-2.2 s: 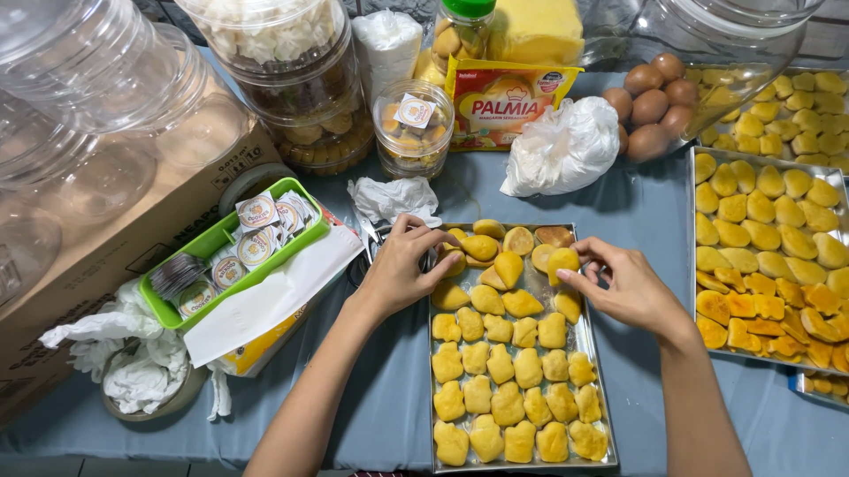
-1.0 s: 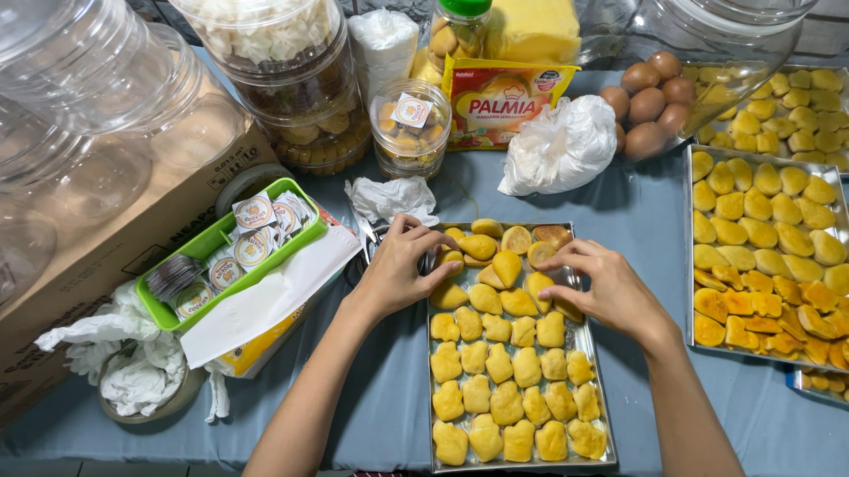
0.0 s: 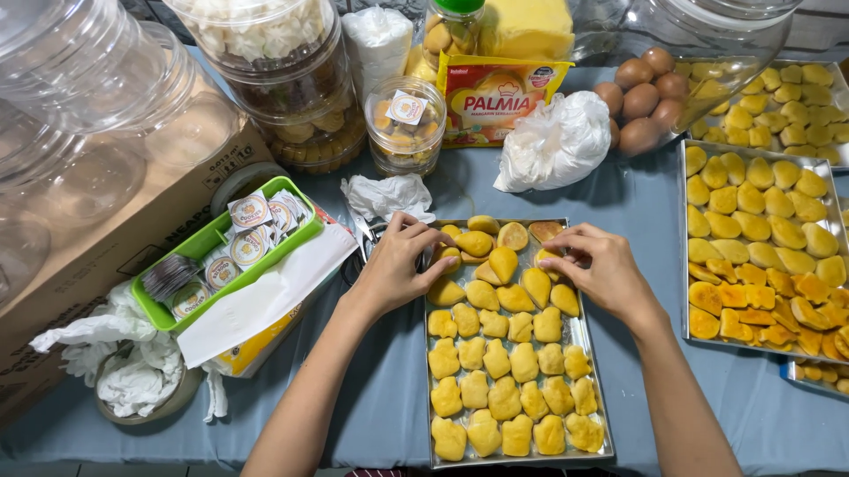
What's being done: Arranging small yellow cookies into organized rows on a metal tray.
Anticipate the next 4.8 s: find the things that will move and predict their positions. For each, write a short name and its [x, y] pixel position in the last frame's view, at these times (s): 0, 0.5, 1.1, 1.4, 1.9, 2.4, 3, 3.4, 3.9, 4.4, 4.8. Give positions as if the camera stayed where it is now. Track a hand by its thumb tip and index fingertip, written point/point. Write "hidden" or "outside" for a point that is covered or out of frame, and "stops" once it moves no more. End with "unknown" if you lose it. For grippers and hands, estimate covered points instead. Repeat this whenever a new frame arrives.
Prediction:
yellow oval cookie: [548, 264] [552, 266] [552, 262] [557, 254] [573, 238] [555, 268] stops
yellow cookie with dark brown underside: [547, 232] [547, 232] [547, 232] [547, 232] [547, 232] [547, 232] [547, 232] [547, 232] [547, 232] [547, 234] [564, 220]
left hand: [453, 261]/[451, 248] [454, 260]/[452, 246] [454, 260]/[452, 246] [454, 260]/[452, 246] [452, 261]/[452, 247] [454, 261]/[452, 246] [535, 331]/[527, 296] [544, 346]/[543, 293] [541, 348]/[542, 295] [514, 297]/[515, 267] [512, 296]/[515, 269]
right hand: [544, 263]/[544, 247] [554, 261]/[551, 253] [557, 281]/[554, 247] [561, 266]/[558, 241] [585, 238]/[580, 218] [556, 254]/[549, 254] [550, 276]/[546, 264] [557, 280]/[547, 269] [557, 279]/[541, 265] [542, 249]/[550, 219] [563, 225]/[575, 208]

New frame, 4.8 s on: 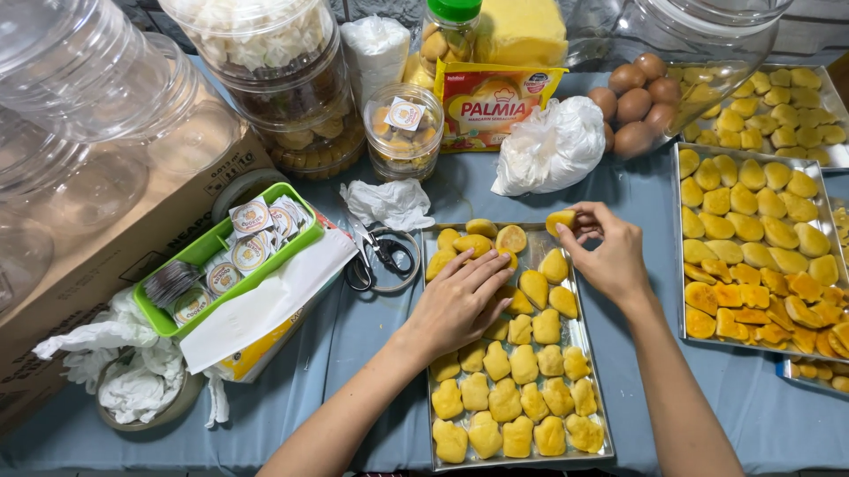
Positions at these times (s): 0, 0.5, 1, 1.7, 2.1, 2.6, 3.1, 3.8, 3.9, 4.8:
yellow cookie with dark brown underside: [561, 223] [546, 236] [540, 235] [537, 233] [535, 232] [535, 232] [535, 232] [535, 232] hidden hidden
round yellow cookie with tan underside: [511, 240] [511, 240] [511, 240] [506, 237] [528, 247] [525, 253] [528, 251] [529, 249] [528, 247] hidden
left hand: [511, 299]/[513, 271] [509, 299]/[513, 271] [509, 299]/[513, 271] [500, 286]/[501, 268] [497, 285]/[500, 267] [497, 287]/[500, 268] [497, 287]/[500, 266] [497, 286]/[500, 267] [496, 286]/[497, 268] [503, 298]/[501, 284]
right hand: [560, 228]/[571, 211] [553, 236]/[537, 212] [543, 249]/[541, 240] [515, 245]/[508, 235] [535, 241]/[535, 236] [529, 260]/[528, 242] [518, 256]/[538, 243] [521, 252]/[527, 236] [517, 249]/[520, 236] [503, 255]/[500, 235]

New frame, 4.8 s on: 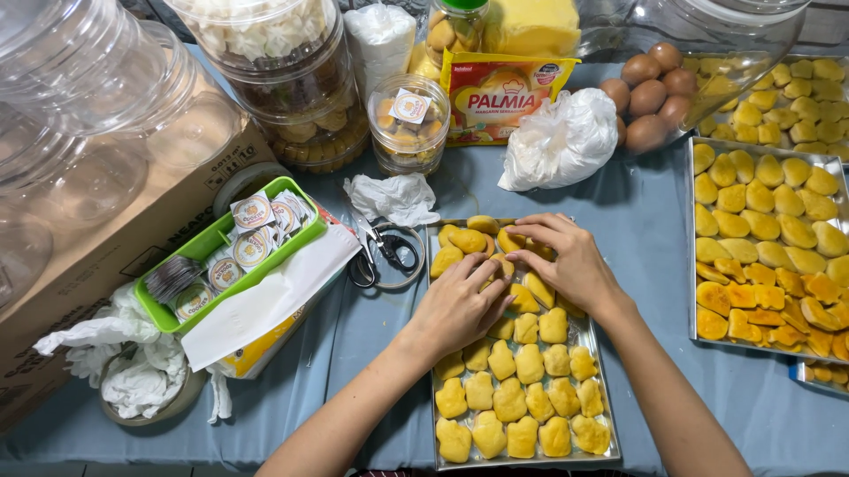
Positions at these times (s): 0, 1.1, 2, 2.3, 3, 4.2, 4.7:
left hand: [508, 296]/[507, 281] [494, 284]/[491, 281] [503, 298]/[501, 283] [501, 298]/[498, 282] [503, 287]/[499, 274] [452, 236]/[454, 225] [454, 238]/[452, 235]
right hand: [510, 252]/[507, 232] [509, 254]/[504, 242] [533, 265]/[523, 262] [525, 267]/[518, 263] [544, 237]/[516, 239] [481, 270]/[472, 251] [479, 273]/[475, 267]

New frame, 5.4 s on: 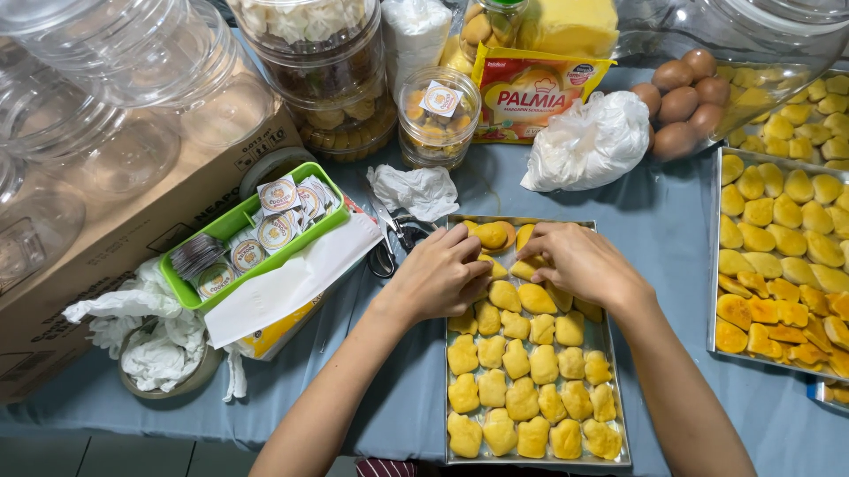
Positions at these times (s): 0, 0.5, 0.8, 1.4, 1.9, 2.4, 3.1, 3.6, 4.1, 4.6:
yellow cookie with orange-brown underside: [507, 235] [507, 235] [507, 235] [507, 235] [510, 231] [513, 227] [563, 218] [562, 215] [561, 213] [559, 208]
left hand: [491, 275]/[484, 271] [494, 276]/[495, 270] [490, 278]/[497, 270] [494, 271]/[486, 262] [478, 262]/[471, 232] [480, 252]/[496, 219] [491, 241]/[485, 237] [497, 245]/[494, 240] [487, 264]/[497, 260] [485, 267]/[505, 260]
right hand: [536, 278]/[525, 263] [537, 280]/[532, 259] [537, 281]/[529, 260] [537, 278]/[531, 257] [501, 250]/[491, 225] [504, 240]/[495, 216] [535, 233]/[534, 215] [535, 223]/[532, 217] stops

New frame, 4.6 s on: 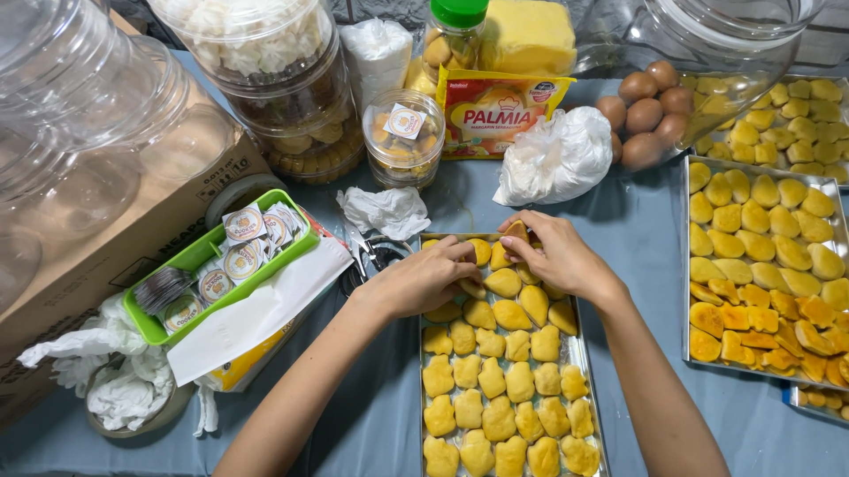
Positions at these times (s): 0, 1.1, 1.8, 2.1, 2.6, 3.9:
yellow cookie with orange-brown underside: [515, 235] [501, 279] [494, 299] [494, 294] [509, 272] hidden
small rounded yellow cookie: hidden [468, 274] [469, 277] [459, 275] [441, 273] [424, 218]
left hand: [458, 286]/[478, 279] [467, 287]/[460, 267] [464, 288]/[460, 271] [475, 288]/[470, 279] [462, 295]/[460, 265] [436, 226]/[420, 202]
right hand: [502, 241]/[499, 234] [515, 275]/[499, 275] [519, 295]/[504, 293] [490, 297]/[491, 277] [517, 277]/[507, 246] [438, 292]/[444, 272]

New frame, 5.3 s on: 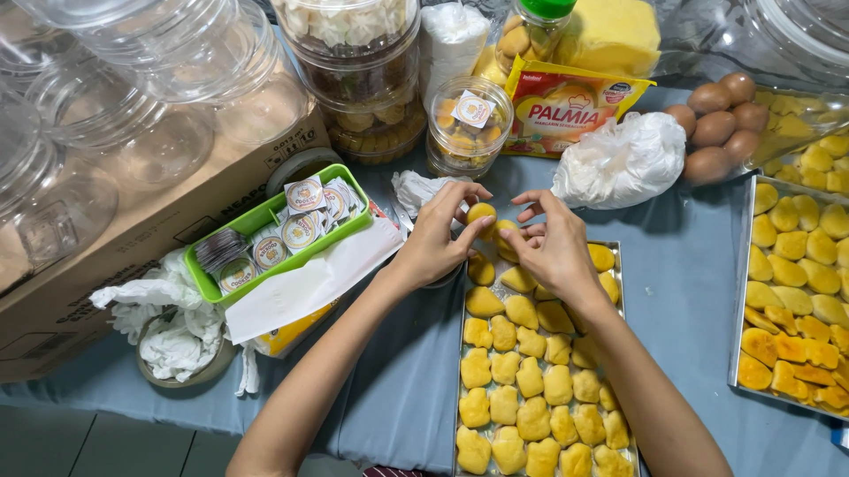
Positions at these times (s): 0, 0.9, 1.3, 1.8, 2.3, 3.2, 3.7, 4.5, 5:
small rounded yellow cookie: [480, 216] [480, 218] [489, 239] [490, 240] [488, 237] [486, 246] [486, 246] hidden hidden
yellow leaf-shaped cookie: [521, 311] [521, 311] [521, 311] [521, 311] [522, 319] [569, 330] [559, 297] [545, 274] [536, 250]
left hand: [489, 218]/[491, 191] [492, 219]/[486, 197] [497, 249]/[498, 226] [496, 250]/[500, 226] [497, 244]/[497, 222] [550, 349]/[542, 326] [546, 292]/[527, 281] [524, 269]/[503, 265] [505, 243]/[483, 248]
right hand: [508, 231]/[516, 203] [501, 256]/[497, 230] [523, 290]/[525, 267] [507, 283]/[517, 263] [537, 314]/[513, 310] [556, 357]/[566, 319] [580, 372]/[600, 338] [610, 344]/[604, 320] [595, 358]/[602, 336]

